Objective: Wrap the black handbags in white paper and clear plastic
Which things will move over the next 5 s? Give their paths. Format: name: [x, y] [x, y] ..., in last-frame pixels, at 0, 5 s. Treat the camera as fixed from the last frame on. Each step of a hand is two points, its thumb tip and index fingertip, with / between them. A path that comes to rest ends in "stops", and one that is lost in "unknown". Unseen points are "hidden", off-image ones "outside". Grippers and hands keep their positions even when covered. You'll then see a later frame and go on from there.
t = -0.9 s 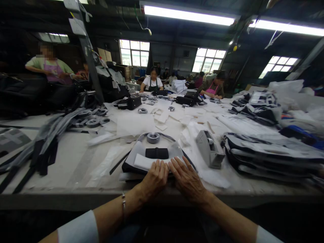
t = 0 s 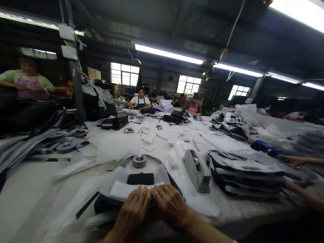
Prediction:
black handbag with white paper padding: [138, 190] [126, 176]
left hand: [143, 202]/[151, 192] [125, 186]/[127, 172]
right hand: [155, 197]/[151, 193] [157, 197]/[153, 184]

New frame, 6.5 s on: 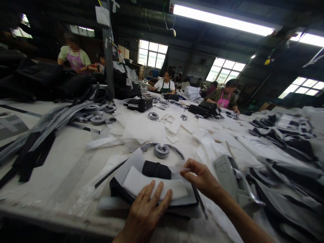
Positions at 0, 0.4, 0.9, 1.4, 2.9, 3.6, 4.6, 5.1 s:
translucent wrapping strip: [177, 170] [182, 184] [173, 193] [175, 197] [176, 217] [174, 210] [172, 208] [176, 193]
left hand: [160, 205]/[171, 192] [160, 207]/[171, 193] [161, 210]/[171, 195] [161, 210]/[173, 198] [160, 211]/[172, 200] [168, 222]/[173, 202] [168, 211]/[172, 202] [167, 211]/[173, 205]
right hand: [180, 172]/[185, 175] [178, 210]/[170, 213] [177, 166]/[175, 165] [177, 179]/[176, 176] outside outside outside [184, 217]/[179, 225]

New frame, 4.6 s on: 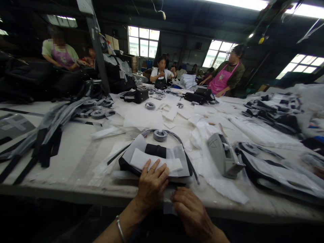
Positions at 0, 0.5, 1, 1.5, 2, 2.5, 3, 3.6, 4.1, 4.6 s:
translucent wrapping strip: [170, 174] [172, 162] stops
piece of clear tape: hidden hidden hidden hidden hidden hidden [231, 157] [231, 156] [240, 162] hidden
left hand: [167, 177]/[170, 170] [166, 176]/[170, 172] [167, 174]/[170, 172] [166, 169]/[169, 170] [168, 183]/[174, 177] [173, 193]/[178, 176] [168, 186]/[179, 176] [167, 186]/[179, 176] [166, 188]/[178, 177] [174, 201]/[179, 178]
right hand: [180, 206]/[172, 210] [178, 177]/[175, 182] [176, 173]/[180, 177] [174, 170]/[179, 174] [172, 172]/[176, 172] [231, 151]/[232, 151] [232, 153]/[234, 159] [231, 152]/[234, 156] [243, 158]/[247, 161] unknown

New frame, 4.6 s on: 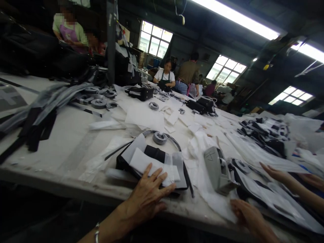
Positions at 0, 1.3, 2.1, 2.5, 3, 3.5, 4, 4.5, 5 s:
black handbag with white paper padding: [152, 166] [151, 165] [154, 165] [154, 164] [152, 164] [151, 165] [151, 163] [156, 163] [158, 164]
translucent wrapping strip: [169, 168] [169, 168] [169, 168] [169, 168] [169, 168] [169, 168] [170, 164] [175, 162] [175, 162]
piece of clear tape: hidden [165, 180] [168, 175] [170, 174] [168, 177] hidden hidden hidden hidden
left hand: [167, 209]/[176, 185] [166, 198]/[178, 187] [165, 199]/[177, 187] [164, 203]/[177, 187] [162, 202]/[177, 185] [157, 204]/[176, 186] [143, 175]/[150, 161] [137, 169]/[143, 165] [135, 178]/[142, 171]

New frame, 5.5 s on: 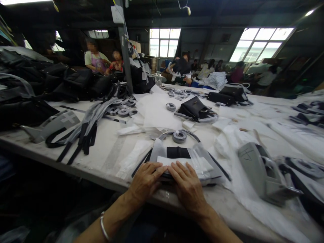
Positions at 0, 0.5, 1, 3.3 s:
left hand: [159, 176]/[166, 167] [158, 183]/[167, 173] [158, 175]/[167, 167] unknown
right hand: [176, 177]/[168, 168] [179, 179]/[167, 170] [165, 181]/[167, 166] [170, 178]/[168, 166]

